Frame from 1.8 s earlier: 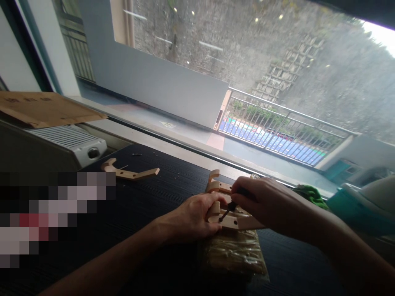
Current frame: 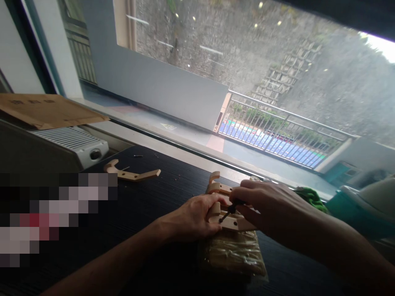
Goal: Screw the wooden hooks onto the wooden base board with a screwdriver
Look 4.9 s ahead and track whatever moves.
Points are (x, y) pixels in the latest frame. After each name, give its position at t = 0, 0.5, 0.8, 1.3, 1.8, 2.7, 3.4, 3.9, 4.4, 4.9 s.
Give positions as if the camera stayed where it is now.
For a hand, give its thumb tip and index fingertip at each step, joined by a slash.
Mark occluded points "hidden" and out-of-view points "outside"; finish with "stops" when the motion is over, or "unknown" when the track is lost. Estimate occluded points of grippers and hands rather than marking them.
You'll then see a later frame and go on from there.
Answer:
black-handled screwdriver: (231, 209) (235, 208) (233, 212) (233, 211) (225, 210) (231, 210) (226, 210) (222, 212) (227, 210) (226, 211)
left hand: (221, 229)/(229, 208) (220, 228)/(229, 202) (211, 227)/(225, 216) (220, 194)/(223, 186) (216, 226)/(218, 204) (215, 226)/(217, 206) (215, 225)/(217, 207) (216, 226)/(217, 207) stops
right hand: (243, 205)/(230, 206) (239, 197)/(240, 205) (244, 208)/(239, 214) (248, 208)/(237, 219) (231, 208)/(230, 213) (242, 207)/(239, 215) (227, 203)/(236, 210) (229, 215)/(229, 219) (232, 205)/(236, 212) (232, 206)/(233, 214)

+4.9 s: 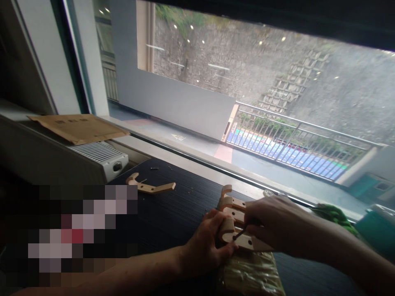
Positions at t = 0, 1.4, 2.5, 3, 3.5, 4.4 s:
plastic-wrapped wooden base board with hooks attached: (246, 248) (247, 248) (247, 248) (247, 249) (247, 250) outside
left hand: (234, 248)/(235, 224) (233, 245)/(234, 228) (233, 245)/(233, 225) (233, 244)/(233, 226) (233, 246)/(234, 221) outside
right hand: (251, 225)/(253, 233) (255, 230)/(251, 240) (248, 220)/(257, 231) (251, 231)/(247, 237) (252, 218)/(255, 222) unknown

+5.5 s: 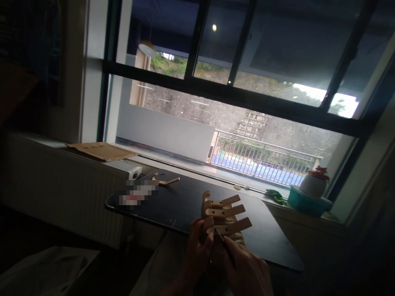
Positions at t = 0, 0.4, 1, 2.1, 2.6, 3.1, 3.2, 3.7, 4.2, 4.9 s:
black-handled screwdriver: (225, 246) (225, 258) (228, 250) (223, 206) stops
plastic-wrapped wooden base board with hooks attached: (223, 232) (227, 244) hidden (227, 223) stops
right hand: (229, 250)/(221, 240) (231, 266)/(222, 253) (232, 255)/(223, 244) (225, 208)/(223, 210) (224, 207)/(224, 208) (226, 207)/(224, 208) (225, 206)/(224, 208) (224, 204)/(225, 200) (224, 201)/(226, 203) (226, 203)/(227, 204)

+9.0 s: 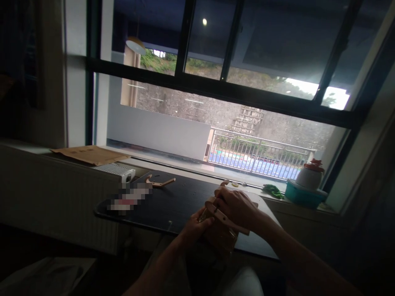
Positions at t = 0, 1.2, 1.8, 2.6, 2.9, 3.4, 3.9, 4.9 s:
left hand: (214, 219)/(215, 209) (214, 220)/(215, 210) (213, 218)/(214, 210) (214, 219)/(215, 210) (213, 219)/(215, 210) (213, 220)/(214, 208) (213, 219)/(215, 209) (200, 202)/(202, 201)
right hand: (218, 198)/(219, 199) (217, 205)/(221, 201) (223, 195)/(227, 200) (217, 195)/(222, 200) (217, 190)/(222, 194) (223, 195)/(225, 203) (218, 200)/(220, 204) (222, 204)/(224, 206)

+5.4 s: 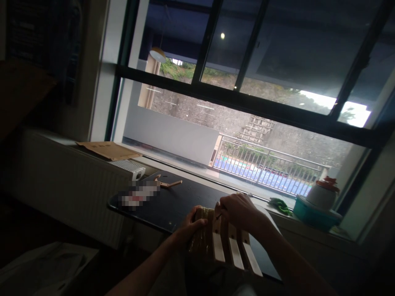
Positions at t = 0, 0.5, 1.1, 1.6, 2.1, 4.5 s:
black-handled screwdriver: (223, 211) (225, 211) (222, 209) (223, 213) (225, 212) (248, 219)
plastic-wrapped wooden base board with hooks attached: (221, 236) (223, 235) (223, 236) (222, 235) (223, 236) (227, 220)
left hand: (207, 221)/(205, 211) (208, 220)/(207, 211) (208, 220)/(207, 212) (208, 220)/(207, 212) (208, 220)/(207, 212) (213, 207)/(214, 203)
right hand: (225, 209)/(224, 213) (230, 211)/(227, 210) (221, 208)/(220, 207) (228, 208)/(230, 215) (229, 211)/(228, 214) (255, 226)/(251, 223)

